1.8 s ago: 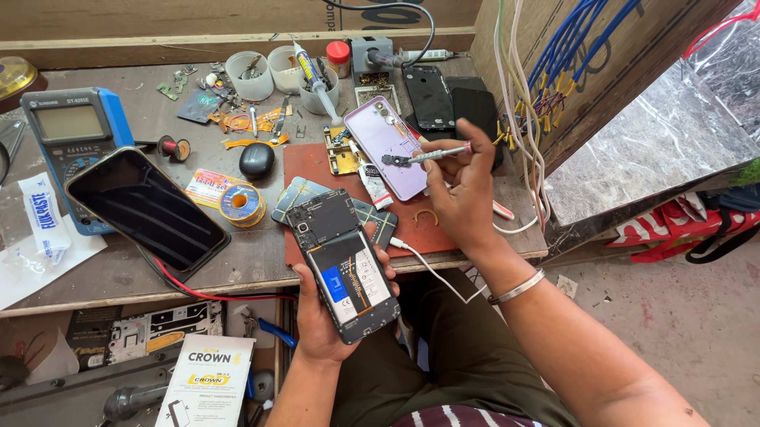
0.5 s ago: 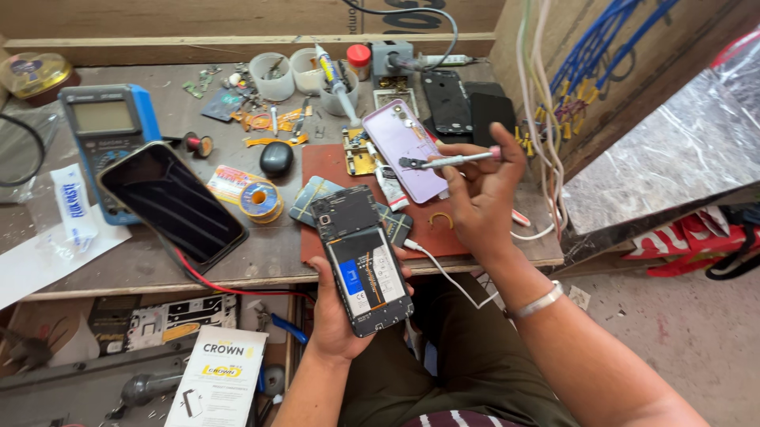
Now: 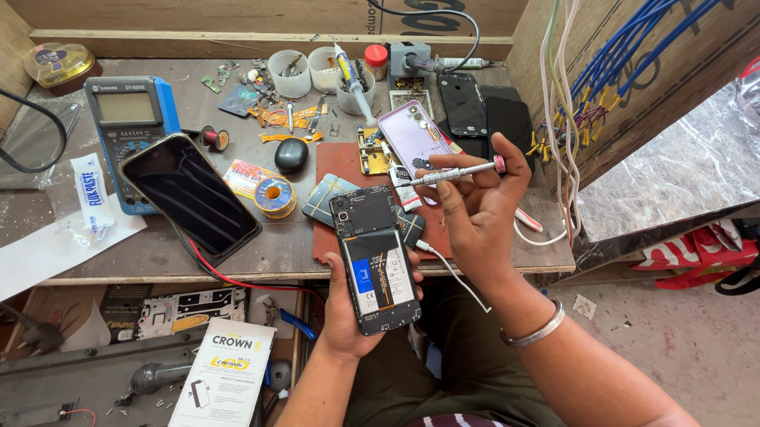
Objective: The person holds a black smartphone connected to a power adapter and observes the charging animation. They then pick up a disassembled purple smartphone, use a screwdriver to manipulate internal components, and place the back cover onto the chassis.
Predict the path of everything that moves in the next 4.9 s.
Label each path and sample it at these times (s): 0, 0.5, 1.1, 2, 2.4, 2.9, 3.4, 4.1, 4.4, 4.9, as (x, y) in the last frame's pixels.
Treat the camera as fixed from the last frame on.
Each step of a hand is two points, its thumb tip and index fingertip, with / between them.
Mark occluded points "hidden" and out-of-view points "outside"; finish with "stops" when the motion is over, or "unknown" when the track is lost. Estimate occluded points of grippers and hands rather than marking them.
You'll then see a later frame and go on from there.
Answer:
silver precision screwdriver with pink cap: (452, 173) (450, 172) (404, 162) (435, 153) (436, 145) (433, 143) (411, 157) (413, 163) (418, 163) (422, 174)
right hand: (443, 184)/(490, 138) (438, 184)/(484, 138) (391, 180)/(387, 152) (428, 158)/(410, 153) (410, 170)/(493, 100) (407, 170)/(476, 99) (389, 185)/(440, 114) (424, 156)/(445, 134) (424, 155)/(441, 127) (420, 166)/(447, 138)

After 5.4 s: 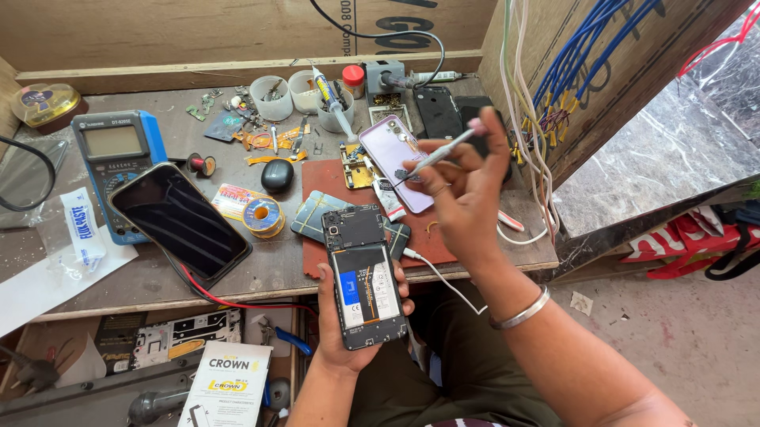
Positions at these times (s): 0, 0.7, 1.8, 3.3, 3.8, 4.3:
silver precision screwdriver with pink cap: (437, 155) (425, 167) (438, 175) (420, 213) (405, 225) (405, 224)
right hand: (424, 175)/(478, 119) (419, 181)/(446, 134) (424, 190)/(469, 140) (412, 231)/(451, 175) (402, 243)/(427, 196) (398, 214)/(419, 186)

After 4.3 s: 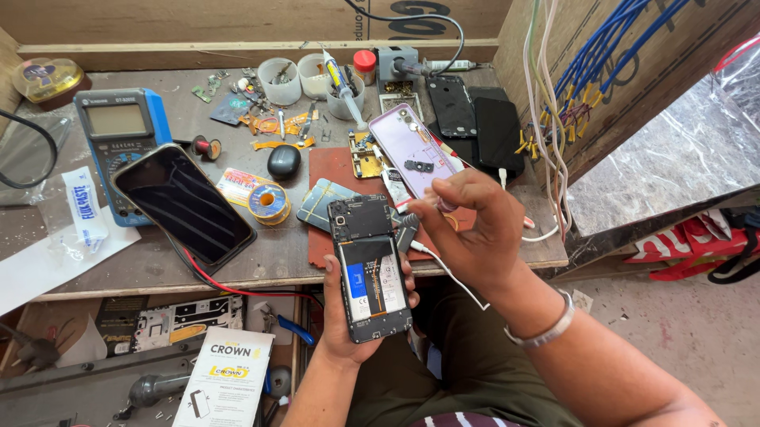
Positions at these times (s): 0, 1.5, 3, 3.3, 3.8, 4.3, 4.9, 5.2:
silver precision screwdriver with pink cap: (417, 216) (413, 219) hidden (488, 136) (440, 131) (446, 129) (406, 181) (397, 182)
left hand: (320, 256)/(395, 248) (318, 256)/(392, 249) (312, 257)/(387, 231) (311, 258)/(387, 234) (313, 258)/(389, 250) (316, 257)/(394, 238) (327, 259)/(402, 254) (331, 260)/(405, 259)
right hand: (410, 206)/(433, 177) (404, 244)/(431, 202) unknown

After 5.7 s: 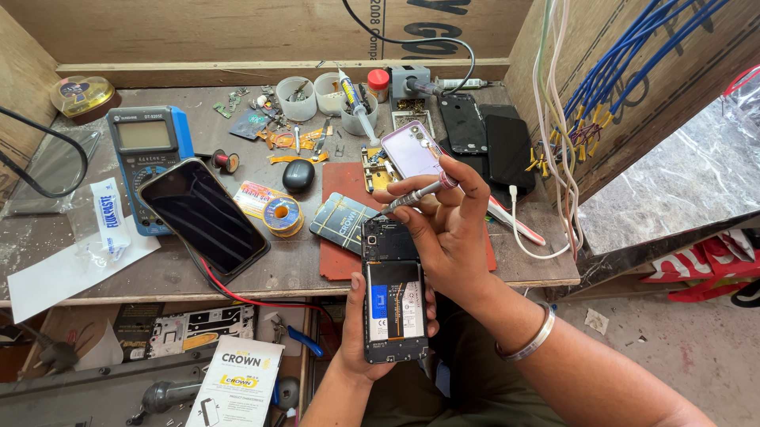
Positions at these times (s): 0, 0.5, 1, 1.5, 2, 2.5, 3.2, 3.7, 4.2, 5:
disassembled smartphone chassis with exposed battery: (394, 291) (395, 290) (391, 288) (395, 291) (401, 296) (397, 296) (399, 295) (386, 296) (371, 291) (376, 292)
silver precision screwdriver with pink cap: (408, 198) (403, 206) (389, 202) (388, 206) (404, 199) (397, 198) (395, 202) (457, 141) (466, 145) (461, 159)
left hand: (348, 275)/(421, 277) (349, 275)/(420, 275) (349, 270)/(417, 266) (355, 270)/(420, 278) (360, 272)/(426, 286) (358, 272)/(424, 286) (358, 271)/(423, 281) (341, 273)/(419, 266) (324, 270)/(396, 268) (327, 272)/(403, 271)
right hand: (401, 212)/(439, 159) (396, 223)/(425, 175) (398, 199)/(417, 173) (394, 201)/(410, 176) (378, 212)/(406, 170) (385, 224)/(405, 171) (384, 220)/(400, 170) (443, 158)/(500, 101) (459, 160)/(494, 106) (449, 173)/(483, 119)

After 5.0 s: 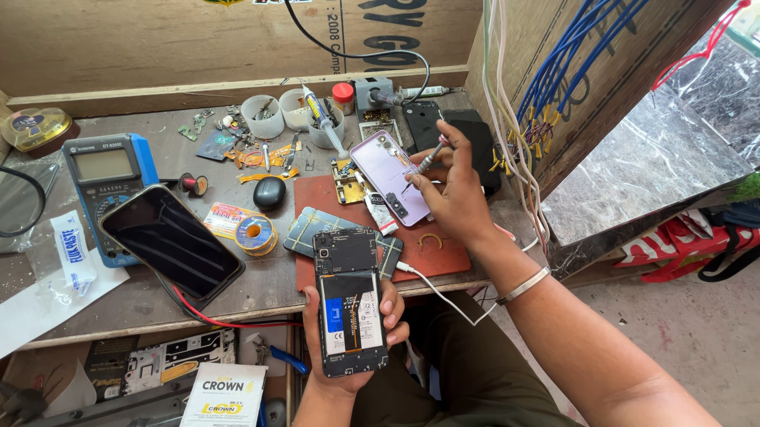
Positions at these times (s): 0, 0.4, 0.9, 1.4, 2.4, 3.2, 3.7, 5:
disassembled smartphone chassis with exposed battery: (350, 301) (350, 301) (349, 300) (352, 299) (357, 298) (357, 298) (366, 301) (359, 303)
silver precision screwdriver with pink cap: (425, 164) (415, 165) (414, 165) (419, 159) (360, 232) (351, 237) (343, 238) (443, 203)
left hand: (300, 287)/(375, 279) (301, 286)/(376, 277) (300, 285)/(376, 273) (304, 283)/(382, 268) (310, 281)/(376, 277) (312, 282)/(373, 279) (323, 284)/(384, 289) (309, 286)/(390, 274)
right hand: (415, 179)/(442, 125) (409, 181)/(432, 128) (409, 178)/(431, 126) (414, 175)/(441, 121) (360, 250)/(391, 188) (349, 260)/(366, 203) (350, 257)/(353, 229) (442, 215)/(481, 162)

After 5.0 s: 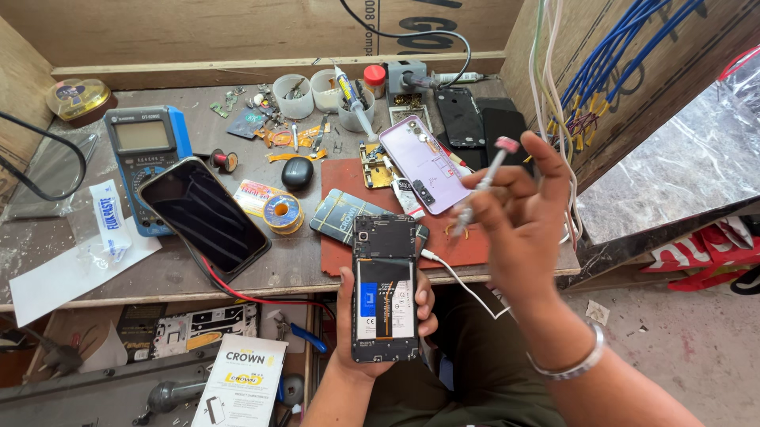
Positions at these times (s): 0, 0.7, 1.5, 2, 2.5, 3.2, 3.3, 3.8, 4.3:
silver precision screwdriver with pink cap: (481, 190) (503, 224) hidden hidden (511, 240) stops
small black camera lens cover: (423, 192) (423, 192) (424, 191) (444, 219) (449, 230) stops
small purple SIM tray: (443, 167) (443, 167) (443, 167) (443, 167) (443, 167) (440, 178) (437, 179) (440, 185) (468, 219)
left hand: (336, 266)/(417, 260) (338, 265)/(416, 267) (333, 265)/(412, 259) (330, 265)/(404, 263) stops
right hand: (477, 203)/(522, 151) (491, 230)/(497, 215) (427, 198)/(428, 180) (456, 224)/(452, 204) (458, 174)/(464, 161) (452, 180)/(454, 174) (449, 183)/(455, 178) (453, 191)/(457, 186) (478, 215)/(479, 208)

